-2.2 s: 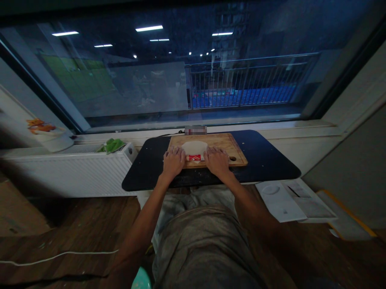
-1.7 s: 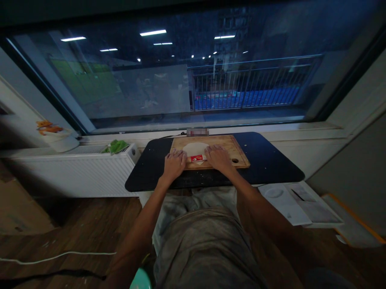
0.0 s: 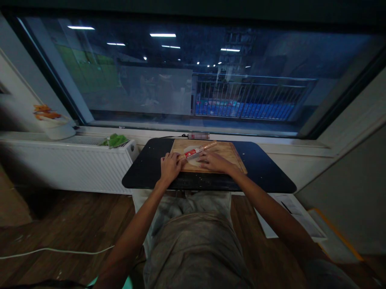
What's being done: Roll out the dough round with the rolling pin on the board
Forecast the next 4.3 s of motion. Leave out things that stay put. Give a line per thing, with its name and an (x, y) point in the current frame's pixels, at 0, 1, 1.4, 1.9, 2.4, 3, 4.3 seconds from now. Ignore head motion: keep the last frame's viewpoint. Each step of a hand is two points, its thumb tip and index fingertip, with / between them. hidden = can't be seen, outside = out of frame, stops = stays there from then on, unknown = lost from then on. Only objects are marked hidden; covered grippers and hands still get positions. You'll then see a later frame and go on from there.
wooden rolling pin with red label: (196, 151) (195, 150) (196, 152) (197, 152) (198, 153) (198, 159) (197, 161)
right hand: (199, 165)/(194, 162) (203, 159)/(196, 158) (201, 163)/(197, 163) (203, 166)/(199, 166) (205, 169)/(198, 169) (213, 153)/(209, 152) (216, 154)/(216, 152)

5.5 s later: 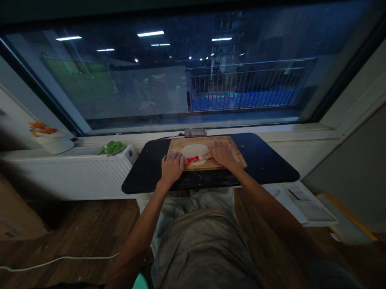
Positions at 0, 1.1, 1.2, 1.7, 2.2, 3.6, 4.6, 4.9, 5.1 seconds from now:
wooden rolling pin with red label: (196, 159) (203, 141) (205, 139) (205, 144) (205, 146) (201, 157) (203, 155) (203, 160) (202, 161)
flat pale dough round: (195, 154) (197, 154) (199, 153) (204, 156) (202, 154) stops
left hand: (182, 157)/(183, 155) (196, 154)/(184, 148) (200, 155)/(190, 147) (197, 156)/(198, 147) (195, 163)/(193, 150) (189, 158)/(191, 154) (190, 153)/(191, 155) (186, 160)/(190, 157) (181, 165)/(191, 157)
right hand: (212, 148)/(211, 144) (214, 146)/(214, 141) (215, 145)/(214, 140) (218, 148)/(216, 143) (212, 148)/(215, 149) (211, 153)/(212, 147) (213, 150)/(213, 149) (216, 158)/(213, 154) (218, 161)/(213, 155)

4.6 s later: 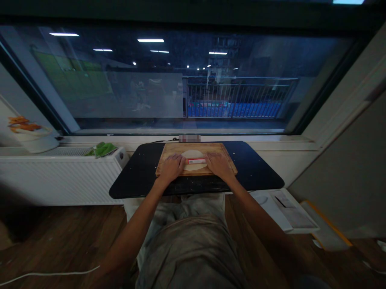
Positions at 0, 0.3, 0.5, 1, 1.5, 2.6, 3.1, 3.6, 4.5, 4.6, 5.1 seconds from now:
left hand: (183, 159)/(183, 160) (179, 166)/(183, 163) (173, 171)/(184, 163) (178, 160)/(181, 159) (174, 170)/(182, 165) (179, 162)/(179, 161) (180, 161)/(180, 158) (179, 159)/(179, 159) (182, 157)/(180, 157) stops
right hand: (206, 157)/(205, 155) (208, 165)/(205, 161) (210, 168)/(205, 162) (206, 157)/(205, 156) (210, 167)/(205, 162) (209, 162)/(207, 157) (208, 159)/(206, 154) (206, 156)/(205, 154) (205, 153)/(202, 150) (205, 153)/(203, 151) (207, 165)/(207, 159)

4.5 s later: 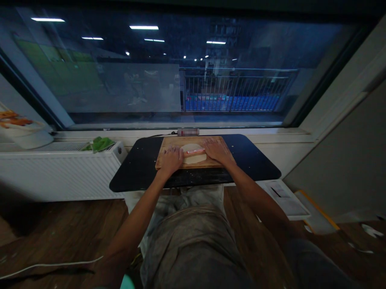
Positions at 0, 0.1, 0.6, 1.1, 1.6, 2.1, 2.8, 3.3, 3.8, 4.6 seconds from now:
wooden rolling pin with red label: (193, 152) (193, 152) (194, 156) (191, 155) (204, 141) (202, 142) (189, 145) (189, 147) stops
left hand: (181, 150)/(180, 151) (181, 150)/(180, 151) (182, 148)/(181, 149) (178, 147)/(178, 143) (194, 151)/(189, 143) (190, 147)/(186, 146) (169, 139)/(167, 141) (177, 148)/(177, 147) stops
right hand: (205, 146)/(201, 143) (205, 146)/(203, 144) (206, 158)/(206, 152) (207, 159)/(205, 152) (216, 150)/(213, 145) (215, 150)/(213, 146) (207, 148)/(204, 144) (198, 139)/(198, 141) (201, 144)/(200, 143) unknown

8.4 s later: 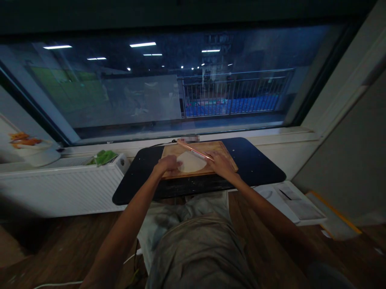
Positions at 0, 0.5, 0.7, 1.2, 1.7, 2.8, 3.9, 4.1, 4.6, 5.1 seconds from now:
wooden rolling pin with red label: (196, 152) (193, 158) (195, 160) (197, 165) (199, 163) (200, 161) (195, 159) (193, 158) (194, 159) (195, 154)
left hand: (182, 164)/(175, 169) (185, 151)/(186, 150) (187, 155)/(191, 151) (190, 155)/(193, 151) (194, 153)/(198, 143) (196, 148)/(199, 139) (190, 159)/(186, 149) (189, 159)/(184, 148) (186, 155)/(184, 145) (185, 142)/(183, 135)
right hand: (206, 158)/(204, 154) (200, 159)/(201, 158) (200, 161)/(200, 154) (205, 161)/(208, 149) (211, 155)/(214, 145) (212, 148)/(214, 141) (190, 147)/(187, 141) (186, 145)/(181, 140) (202, 155)/(201, 142) (199, 139)/(200, 133)

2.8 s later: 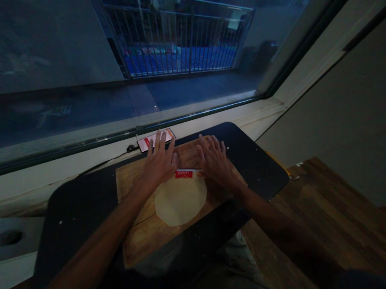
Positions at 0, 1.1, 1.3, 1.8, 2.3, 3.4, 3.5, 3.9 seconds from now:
wooden rolling pin with red label: (186, 174) (180, 180) (177, 179) (180, 183) (175, 165) (176, 166) (177, 170) (181, 174)
left hand: (174, 155)/(174, 137) (174, 187)/(161, 168) (171, 186)/(155, 168) (165, 179)/(154, 159) (153, 148)/(143, 134) (162, 152)/(154, 137) (164, 162)/(157, 147) (166, 170)/(159, 151)
right hand: (199, 151)/(198, 136) (164, 156)/(154, 144) (156, 156)/(143, 146) (189, 170)/(183, 150) (176, 140)/(173, 125) (172, 149)/(172, 135) (176, 160)/(174, 144) (180, 174)/(177, 153)

